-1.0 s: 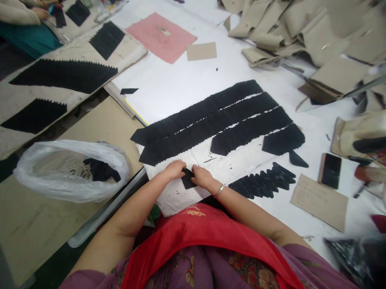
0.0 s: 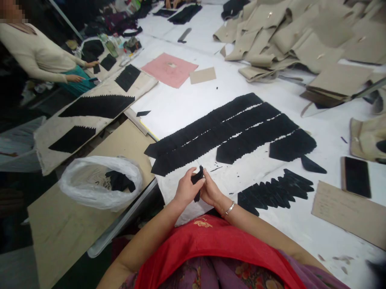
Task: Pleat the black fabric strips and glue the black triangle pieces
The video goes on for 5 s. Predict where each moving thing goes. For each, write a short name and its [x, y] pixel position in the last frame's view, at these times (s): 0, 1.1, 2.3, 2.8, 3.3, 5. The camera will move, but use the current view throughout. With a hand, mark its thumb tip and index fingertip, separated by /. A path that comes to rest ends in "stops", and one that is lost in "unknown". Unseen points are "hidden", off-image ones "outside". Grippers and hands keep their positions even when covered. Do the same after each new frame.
stack of black fabric triangles: [197, 180] [205, 177] [214, 171] [226, 180] [230, 185] [223, 160]
left hand: [202, 180]/[196, 168] [210, 183]/[208, 168] [223, 178]/[216, 170] unknown
right hand: [205, 169]/[189, 174] [203, 163]/[202, 163] [216, 155]/[216, 150] [241, 167]/[224, 171] [244, 165]/[240, 168] unknown

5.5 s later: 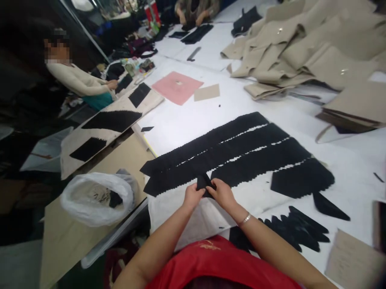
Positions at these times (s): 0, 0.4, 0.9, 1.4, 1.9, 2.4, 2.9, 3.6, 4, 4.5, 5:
stack of black fabric triangles: [204, 184] [208, 183] [209, 185] [210, 183] [212, 183] [212, 183] [211, 184] [211, 185] [208, 185] stops
right hand: [208, 186]/[211, 187] [210, 186]/[216, 187] [213, 186]/[219, 188] [218, 184]/[218, 186] [220, 183]/[222, 185] [223, 181]/[224, 183] [220, 183]/[222, 184] [220, 183]/[222, 184] [216, 183]/[219, 184] stops

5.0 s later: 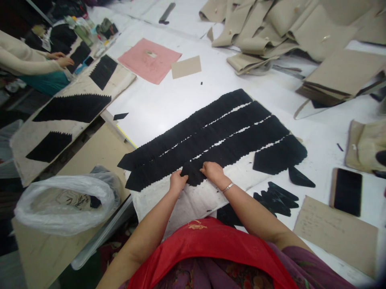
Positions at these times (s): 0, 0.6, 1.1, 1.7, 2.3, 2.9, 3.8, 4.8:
right hand: [201, 170]/[204, 170] [200, 169]/[204, 170] [199, 170]/[203, 170] [199, 170]/[203, 169] [197, 171]/[201, 171] [197, 172]/[201, 170] [198, 171]/[198, 171] [193, 174]/[195, 174]

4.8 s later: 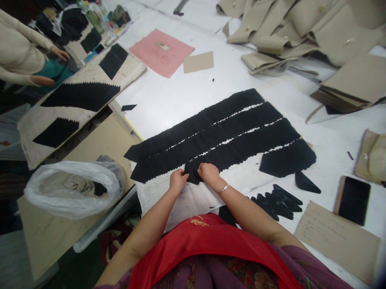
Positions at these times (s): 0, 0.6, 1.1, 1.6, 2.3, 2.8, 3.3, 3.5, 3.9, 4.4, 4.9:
right hand: [199, 170]/[201, 171] [200, 170]/[201, 171] [197, 171]/[201, 171] [197, 171]/[200, 170] [200, 170]/[201, 170] [197, 172]/[198, 171] [197, 172]/[199, 172] [197, 172]/[199, 172] [194, 173]/[198, 171] stops

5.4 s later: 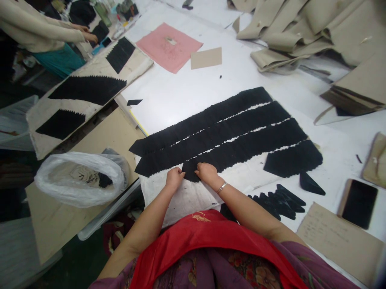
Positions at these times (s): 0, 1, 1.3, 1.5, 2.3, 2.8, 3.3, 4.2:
left hand: [184, 173]/[182, 175] [192, 178]/[192, 174] [191, 179]/[193, 174] [193, 179]/[197, 173] [192, 178]/[198, 173] [192, 178]/[198, 174] [192, 179]/[198, 176] [177, 182]/[183, 177]
right hand: [196, 172]/[199, 170] [209, 177]/[208, 176] [202, 181]/[202, 178] [202, 179]/[202, 179] [203, 179]/[204, 180] [205, 178]/[204, 180] [204, 178]/[205, 178] [209, 186]/[203, 180]

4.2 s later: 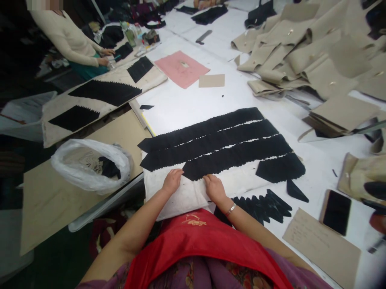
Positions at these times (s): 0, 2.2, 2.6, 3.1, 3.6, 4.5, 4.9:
black fabric triangle piece: hidden hidden [168, 194] [188, 189] [191, 185] [181, 173] [184, 170]
left hand: [179, 176]/[184, 172] [80, 172]/[86, 165] [157, 195]/[162, 186] [183, 188]/[183, 182] [188, 187]/[189, 181] [179, 177]/[178, 175] [180, 173]/[179, 173]
right hand: [206, 182]/[202, 177] [144, 191]/[142, 196] [165, 190]/[166, 191] [188, 188]/[188, 186] [190, 183]/[196, 183] [188, 177]/[190, 182] [191, 175]/[192, 178]

